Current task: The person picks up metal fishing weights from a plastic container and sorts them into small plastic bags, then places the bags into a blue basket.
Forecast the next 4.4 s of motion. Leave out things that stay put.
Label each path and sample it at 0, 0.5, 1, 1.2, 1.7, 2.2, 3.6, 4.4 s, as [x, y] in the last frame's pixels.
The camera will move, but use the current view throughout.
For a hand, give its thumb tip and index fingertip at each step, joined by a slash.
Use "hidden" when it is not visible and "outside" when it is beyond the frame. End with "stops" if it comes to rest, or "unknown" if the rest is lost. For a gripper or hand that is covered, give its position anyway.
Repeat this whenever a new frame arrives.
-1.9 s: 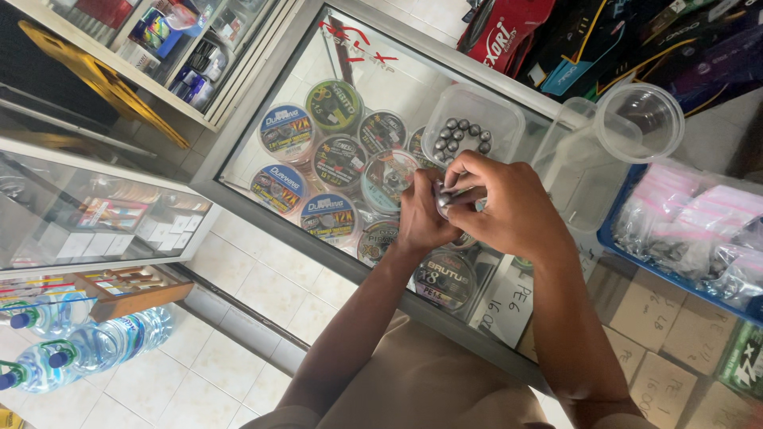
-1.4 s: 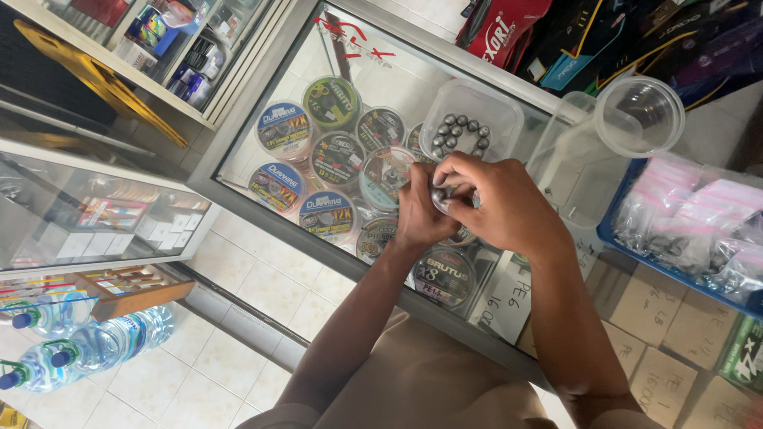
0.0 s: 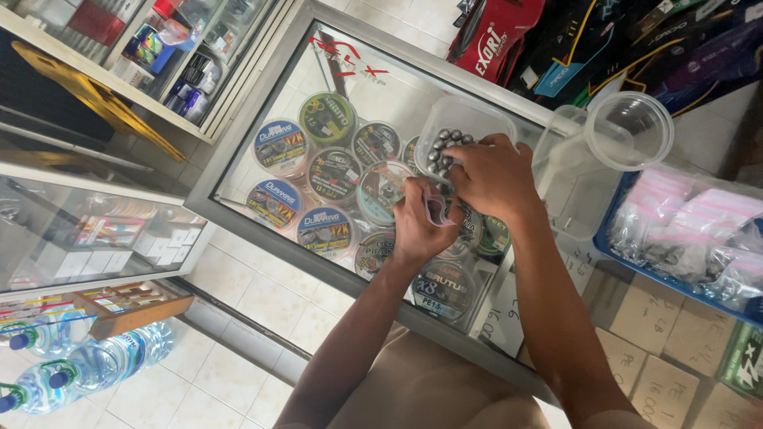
small clear zip bag: [438, 210] [436, 209] [436, 209] [437, 209] [439, 211] [438, 215] [397, 212] [433, 220]
round metal fishing weights: hidden [457, 155] [469, 161] [463, 177] [453, 189] [440, 214] hidden hidden
left hand: [456, 203]/[435, 200] [458, 202]/[435, 198] [458, 203]/[434, 198] [457, 202]/[434, 198] [456, 205]/[432, 199] [458, 204]/[432, 197] [399, 209]/[400, 184] [452, 225]/[438, 209]
right hand: [456, 166]/[447, 154] [444, 160]/[447, 159] [473, 170]/[465, 143] [472, 189]/[468, 161] [459, 200]/[453, 167] [446, 222]/[432, 199] [503, 169]/[493, 146] [480, 156]/[469, 163]

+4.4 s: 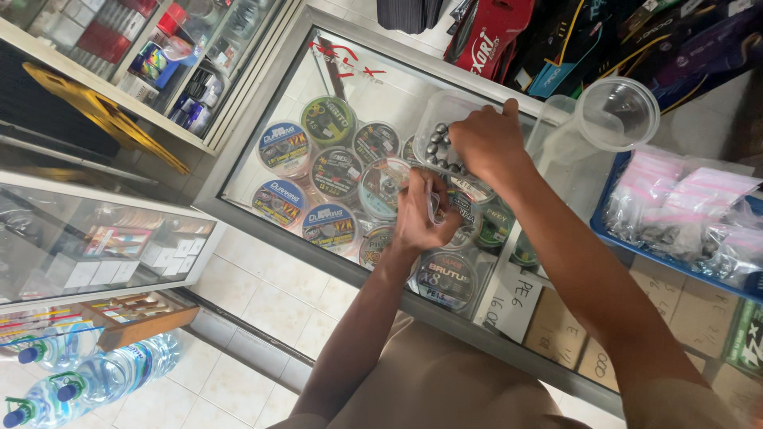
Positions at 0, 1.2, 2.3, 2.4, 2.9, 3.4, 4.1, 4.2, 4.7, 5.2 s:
small clear zip bag: [434, 205] [443, 202] [448, 194] [452, 197] [454, 189] [446, 190] [433, 186] stops
left hand: [453, 210]/[439, 193] [461, 201]/[433, 186] [462, 206]/[442, 180] [471, 212]/[452, 179] [443, 185]/[451, 173] [413, 178]/[428, 167] [405, 178]/[419, 174] [406, 178]/[420, 176] [407, 178]/[419, 176] [411, 175]/[420, 185]
right hand: [477, 145]/[467, 153] [451, 195]/[441, 186] [454, 195]/[447, 191] [463, 190]/[457, 182] [474, 172]/[472, 177] [479, 178]/[459, 168] [484, 134]/[479, 125] [487, 138]/[476, 128] [448, 149]/[447, 137] [460, 156]/[453, 134]

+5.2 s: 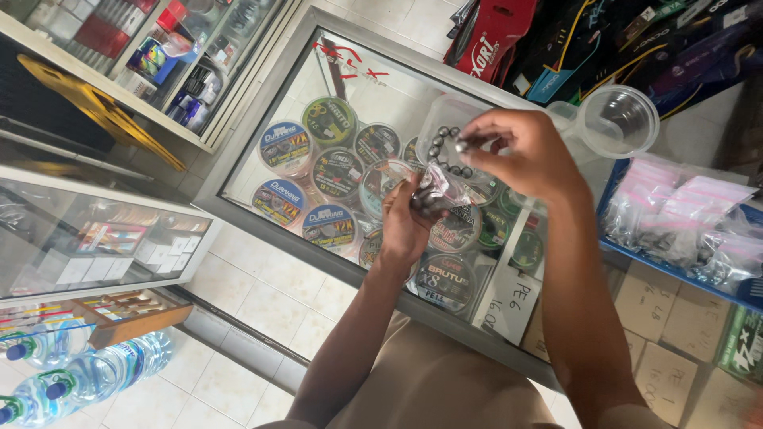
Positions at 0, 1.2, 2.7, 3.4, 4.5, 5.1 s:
small clear zip bag: [440, 191] [436, 201] [658, 240] [619, 235] [613, 242] [613, 244]
round metal fishing weight: [463, 147] [453, 185] hidden hidden hidden hidden
left hand: [415, 179]/[424, 189] [417, 182]/[429, 178] [652, 255]/[652, 255] [605, 225]/[620, 241] [621, 238]/[620, 250] [626, 240]/[624, 249]
right hand: [466, 162]/[459, 140] [461, 192]/[443, 173] [692, 232]/[723, 191] [643, 236]/[668, 199] stops

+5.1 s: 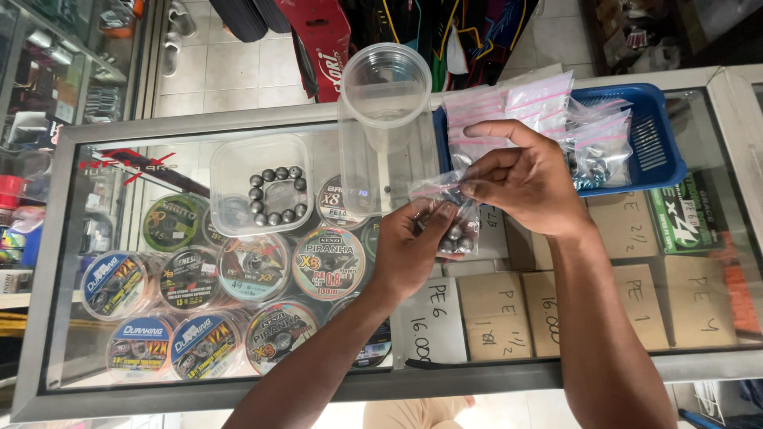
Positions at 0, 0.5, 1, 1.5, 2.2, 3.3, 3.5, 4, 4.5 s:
small clear zip bag: [447, 217] [446, 218] [444, 222] [453, 229] [458, 230] [450, 212] [449, 206] [449, 206] [462, 218]
left hand: [453, 207]/[460, 215] [446, 204]/[457, 209] [435, 202]/[446, 199] [448, 209]/[458, 210] [448, 218]/[461, 219] [452, 213]/[455, 206] [460, 219]/[457, 204] [443, 211]/[452, 207] [448, 204]/[467, 211]
right hand: [469, 192]/[466, 133] [465, 198]/[462, 135] [456, 204]/[453, 139] [457, 207]/[446, 144] [454, 210]/[439, 149] [468, 206]/[454, 167] [468, 194]/[459, 161] [461, 173]/[458, 157] [480, 191]/[472, 185]

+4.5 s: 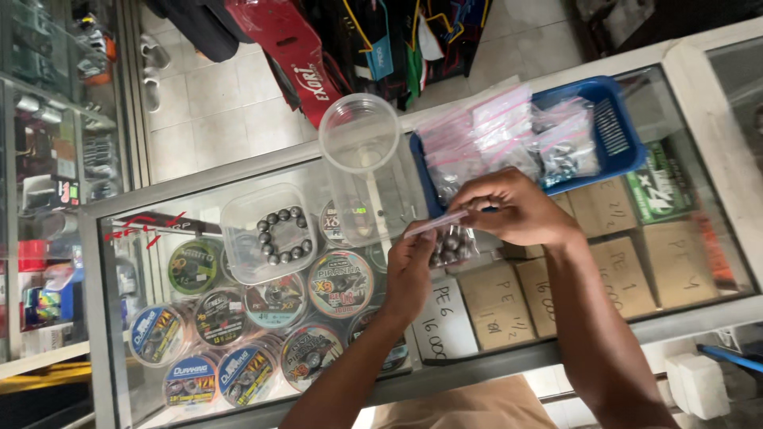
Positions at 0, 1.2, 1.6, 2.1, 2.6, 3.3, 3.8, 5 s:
small clear zip bag: [446, 240] [594, 134] [583, 136] [593, 129] [594, 135] [563, 148] stops
small clear zip bag: hidden hidden hidden hidden [630, 76] [599, 197] [439, 279] [338, 311]
left hand: [432, 229]/[449, 233] [561, 157]/[573, 138] [565, 152]/[579, 121] [614, 153]/[567, 106] [568, 140]/[563, 130] [601, 213]/[572, 161] [423, 279]/[407, 256] [338, 312]/[322, 300]
right hand: [456, 218]/[448, 215] [606, 122]/[600, 117] [592, 121]/[593, 96] [596, 119]/[604, 111] [640, 91]/[640, 71] [621, 188]/[614, 153] [458, 269]/[443, 255] [345, 307]/[336, 294]

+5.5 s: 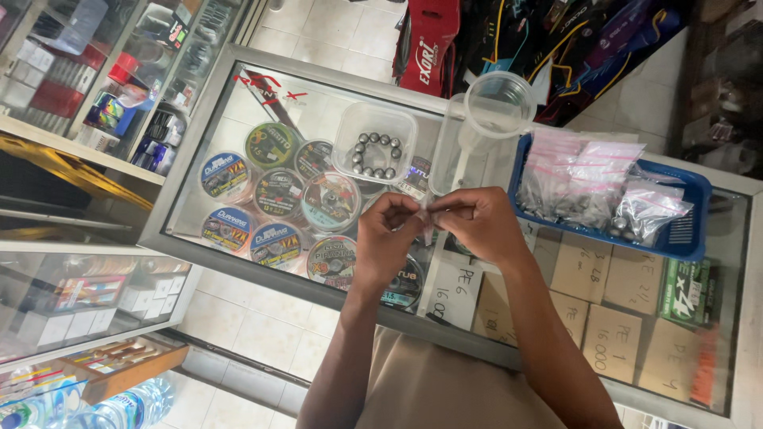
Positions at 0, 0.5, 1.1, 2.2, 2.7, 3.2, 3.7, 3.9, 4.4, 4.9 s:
small clear zip bag: [427, 219] [422, 215] [411, 197] [385, 217] [362, 207] [366, 207] [367, 206] [367, 208] [366, 220] [374, 216]
round metal fishing weights: hidden hidden hidden hidden hidden hidden [360, 174] [367, 190] [358, 223] hidden
left hand: [420, 219]/[416, 209] [410, 215]/[406, 208] [411, 224]/[404, 181] [411, 222]/[390, 193] [382, 206]/[359, 197] [389, 204]/[360, 192] [394, 202]/[367, 193] [392, 204]/[364, 196] [388, 214]/[364, 209] [395, 212]/[369, 215]
right hand: [441, 217]/[430, 207] [430, 214]/[423, 206] [427, 196]/[412, 192] [391, 222]/[389, 229] [389, 167]/[377, 164] [387, 158]/[378, 162] [365, 187]/[359, 153] [368, 204]/[367, 168] [366, 221]/[347, 203] [372, 220]/[346, 201]

